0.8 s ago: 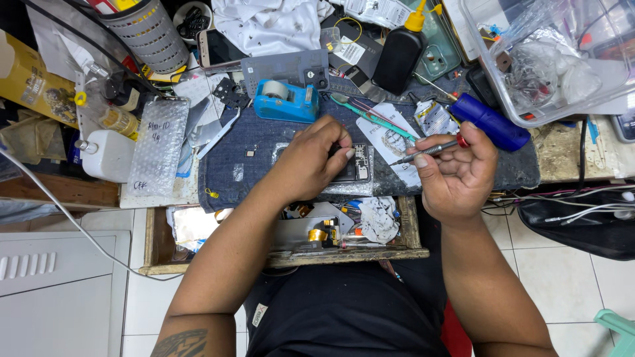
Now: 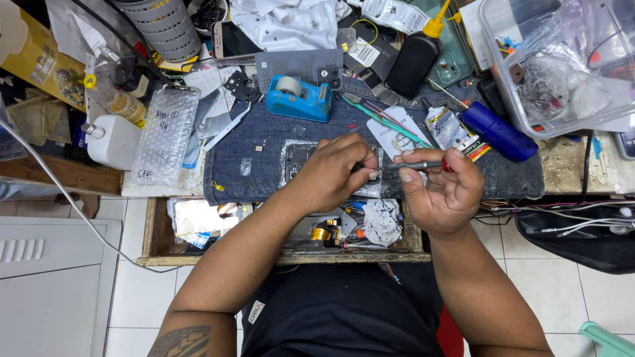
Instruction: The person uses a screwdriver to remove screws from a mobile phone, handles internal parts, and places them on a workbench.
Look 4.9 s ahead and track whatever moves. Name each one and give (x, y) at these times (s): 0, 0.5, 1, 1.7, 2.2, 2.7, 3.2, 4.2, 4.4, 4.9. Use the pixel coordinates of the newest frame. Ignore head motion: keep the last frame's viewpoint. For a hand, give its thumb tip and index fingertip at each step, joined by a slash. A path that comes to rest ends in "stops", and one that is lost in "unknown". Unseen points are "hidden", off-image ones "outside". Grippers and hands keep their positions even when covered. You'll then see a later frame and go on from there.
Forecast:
silver precision screwdriver with red cap: (422, 166) (408, 160) (396, 145) (388, 141) (377, 144) (381, 139) (382, 139) (445, 144) (445, 145) (379, 168)
left hand: (373, 177)/(370, 169) (372, 170)/(370, 161) (354, 169)/(372, 158) (367, 166)/(370, 148) (380, 157)/(374, 128) (382, 161)/(382, 103) (378, 160)/(380, 106) (260, 145)/(259, 143) (256, 131)/(252, 130) (283, 162)/(291, 170)
right hand: (405, 174)/(450, 153) (397, 166)/(424, 149) (388, 153)/(401, 129) (375, 151)/(390, 119) (375, 144)/(377, 117) (373, 147)/(383, 115) (377, 152)/(386, 119) (428, 156)/(481, 124) (429, 157)/(483, 128) (365, 174)/(437, 154)

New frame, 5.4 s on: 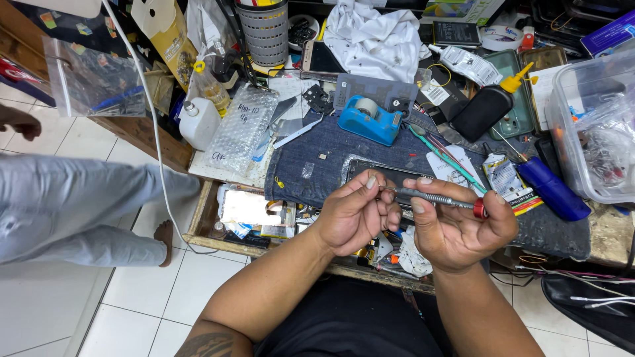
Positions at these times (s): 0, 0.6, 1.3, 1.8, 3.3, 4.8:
silver precision screwdriver with red cap: (437, 198) (450, 182) (464, 170) (457, 173) (451, 168) (508, 176)
left hand: (372, 180)/(380, 189) (393, 166)/(397, 173) (417, 187)/(431, 182) (413, 188)/(430, 184) (417, 199)/(421, 179) (336, 150)/(328, 146)
right hand: (418, 202)/(489, 195) (430, 184)/(491, 177) (452, 179)/(485, 151) (446, 182)/(471, 156) (442, 180)/(464, 148) (499, 176)/(547, 163)

